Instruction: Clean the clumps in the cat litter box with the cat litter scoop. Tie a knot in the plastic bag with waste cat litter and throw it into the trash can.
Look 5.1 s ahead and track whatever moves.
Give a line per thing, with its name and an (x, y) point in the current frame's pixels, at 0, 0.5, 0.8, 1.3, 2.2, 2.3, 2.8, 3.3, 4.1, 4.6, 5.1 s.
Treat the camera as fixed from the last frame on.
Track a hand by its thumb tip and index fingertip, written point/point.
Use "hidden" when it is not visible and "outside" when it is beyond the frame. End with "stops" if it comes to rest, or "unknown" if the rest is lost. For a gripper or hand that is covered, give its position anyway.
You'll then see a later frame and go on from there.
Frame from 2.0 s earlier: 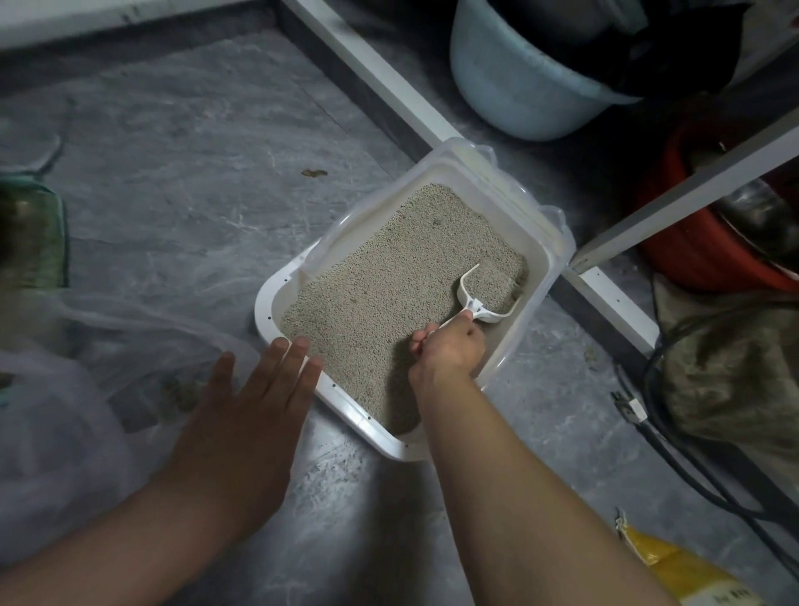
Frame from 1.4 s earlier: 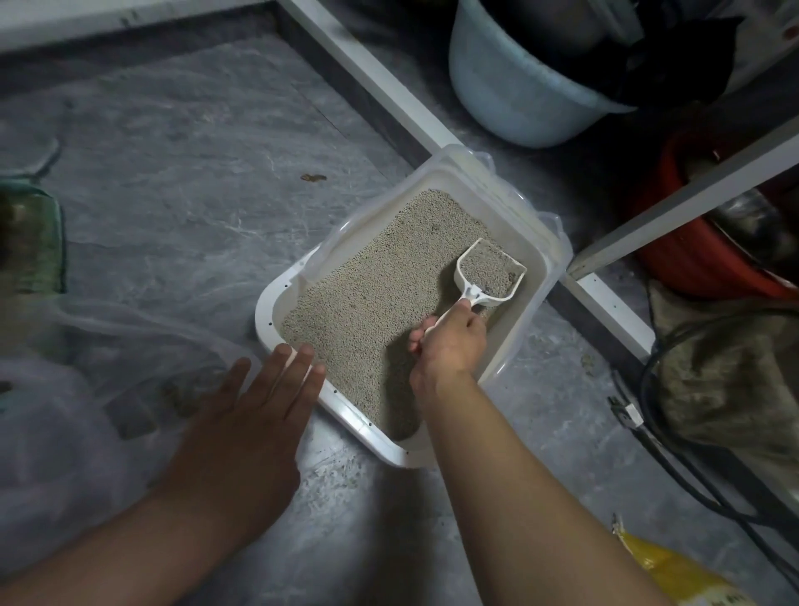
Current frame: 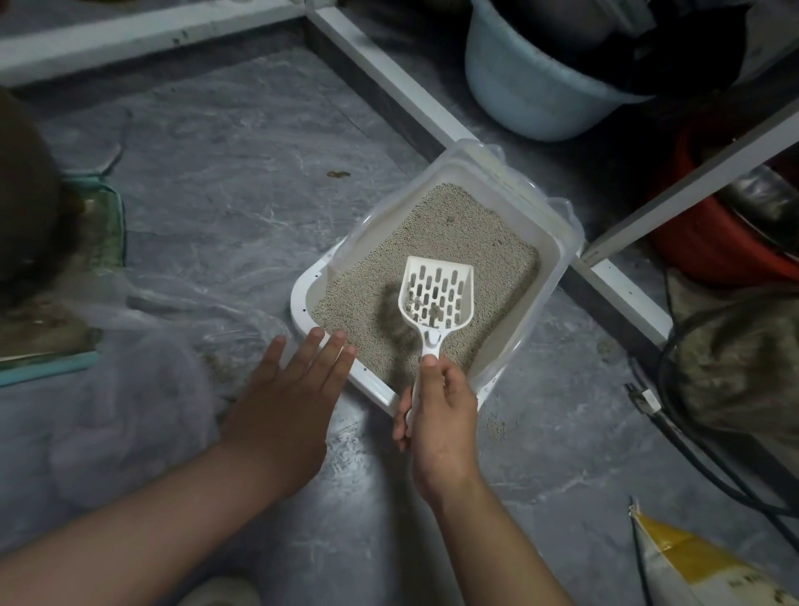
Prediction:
white slotted litter scoop: (433, 330) (433, 346) (434, 354) (376, 370) (260, 407) (267, 411) (393, 364) (416, 356) (416, 336) stops
translucent plastic bag: (156, 381) (156, 381) (156, 381) (156, 381) (156, 381) (156, 381) (156, 381) (156, 381) (156, 381) (210, 407) (164, 410)
left hand: (303, 440)/(338, 354) (321, 416)/(350, 334) (317, 431)/(327, 337) (214, 443)/(196, 356) (180, 473)/(145, 383) (185, 474)/(150, 383) (233, 441)/(219, 353) (238, 450)/(241, 381) (140, 392)/(176, 328) (168, 334)/(169, 335) (102, 326)/(104, 317)
right hand: (430, 356)/(416, 379) (430, 376)/(414, 397) (434, 388)/(417, 411) (376, 419)/(363, 435) (282, 478)/(274, 443) (289, 480)/(281, 449) (386, 414)/(374, 418) (417, 373)/(409, 366) (285, 450)/(320, 456) (316, 407)/(316, 426) (263, 401)/(269, 441)

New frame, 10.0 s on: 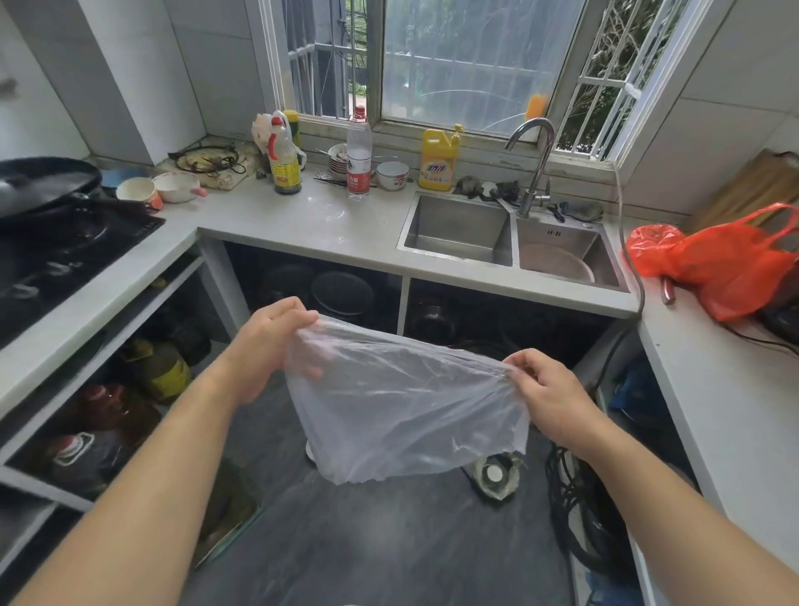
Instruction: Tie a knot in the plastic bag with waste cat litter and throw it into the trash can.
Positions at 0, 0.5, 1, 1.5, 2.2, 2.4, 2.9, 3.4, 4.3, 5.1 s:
translucent plastic bag: (402, 402) (398, 397) (382, 366) (370, 375) (357, 361) (361, 371) (380, 339) (406, 337) (410, 315) (463, 353)
left hand: (324, 314)/(302, 338) (286, 285)/(283, 290) (263, 275)/(266, 275) (242, 283)/(244, 279) (220, 287)/(220, 283) (238, 292)/(237, 286) (220, 276)/(218, 260) (250, 262)/(264, 254) (205, 223)/(216, 215) (459, 220)/(461, 216)
right hand: (509, 364)/(499, 370) (508, 362)/(499, 360) (535, 362)/(526, 374) (529, 360)/(516, 354) (503, 348)/(499, 342) (497, 338)/(488, 339) (511, 296)/(515, 296) (549, 269)/(547, 262) (573, 247)/(570, 244) (486, 237)/(471, 238)

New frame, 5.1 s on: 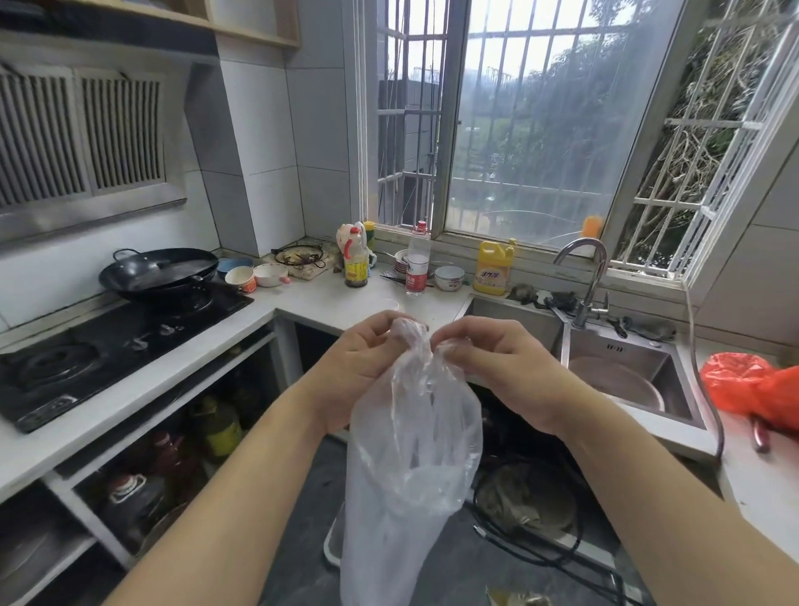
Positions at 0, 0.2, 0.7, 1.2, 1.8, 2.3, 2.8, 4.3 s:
translucent plastic bag: (409, 456) (408, 457) (404, 442) (389, 475) (201, 488) outside outside outside
left hand: (418, 334)/(428, 330) (422, 343)/(434, 333) (418, 371)/(429, 350) (379, 497)/(347, 414) (140, 426)/(167, 438) outside outside outside
right hand: (445, 351)/(429, 350) (435, 351)/(425, 323) (408, 360)/(409, 352) (397, 370)/(404, 376) (269, 408)/(272, 406) outside outside outside

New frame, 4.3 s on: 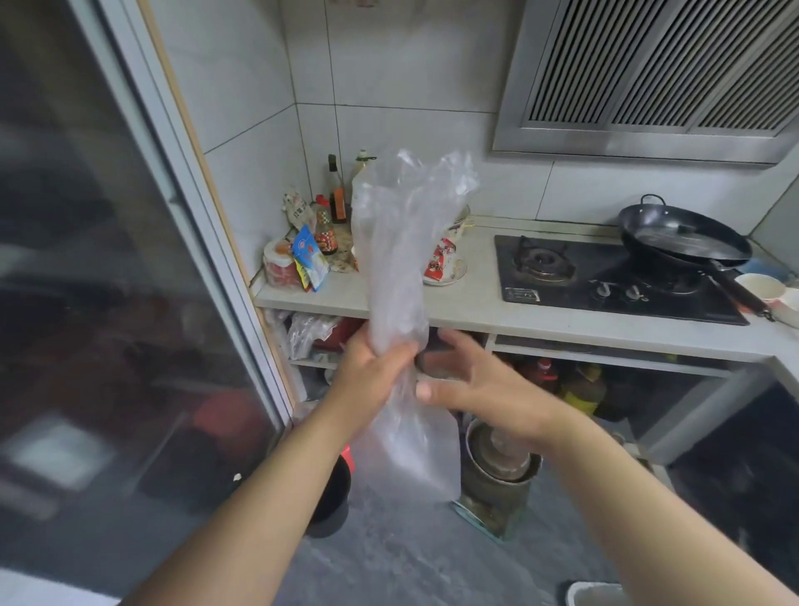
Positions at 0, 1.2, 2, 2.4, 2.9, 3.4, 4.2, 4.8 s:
translucent plastic bag: (402, 344) (216, 291) (199, 321) (235, 338) (235, 308) (249, 289) (226, 315) (238, 318)
left hand: (421, 339)/(423, 330) (251, 338)/(249, 305) (240, 322)/(228, 353) (254, 330)/(256, 335) (248, 312)/(266, 289) (277, 283)/(294, 289) (192, 207)/(203, 210) (208, 212)/(250, 220)
right hand: (410, 396)/(433, 329) (183, 335)/(219, 309) (202, 308)/(192, 199) (271, 310)/(284, 306) (253, 291)/(258, 273) (255, 220)/(273, 227) (238, 247)/(240, 262) (277, 240)/(269, 258)

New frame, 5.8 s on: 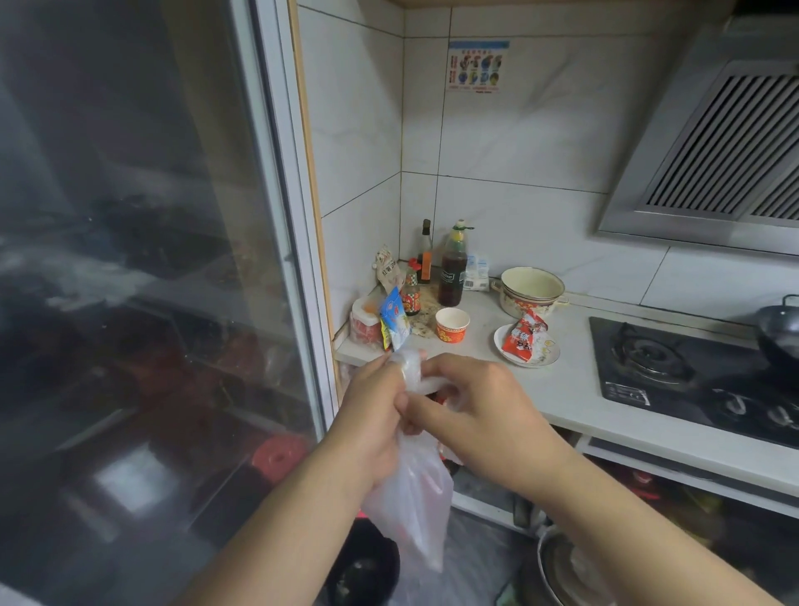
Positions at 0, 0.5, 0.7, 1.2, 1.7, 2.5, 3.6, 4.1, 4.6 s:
translucent plastic bag: (409, 469) (462, 477) (477, 460) (468, 490) (519, 501) (518, 486) (509, 475) (424, 444) (344, 413)
left hand: (409, 371)/(432, 360) (467, 385)/(492, 387) (485, 398)/(497, 380) (502, 407)/(505, 390) (539, 432)/(530, 426) (524, 417)/(535, 411) (533, 429)/(506, 409) (449, 411)/(444, 368) (357, 378)/(356, 363)
right hand: (400, 396)/(407, 395) (482, 376)/(488, 401) (486, 381)/(502, 409) (523, 414)/(521, 416) (559, 418)/(570, 431) (540, 427)/(532, 402) (530, 393)/(529, 408) (449, 377)/(447, 393) (380, 357)/(376, 369)

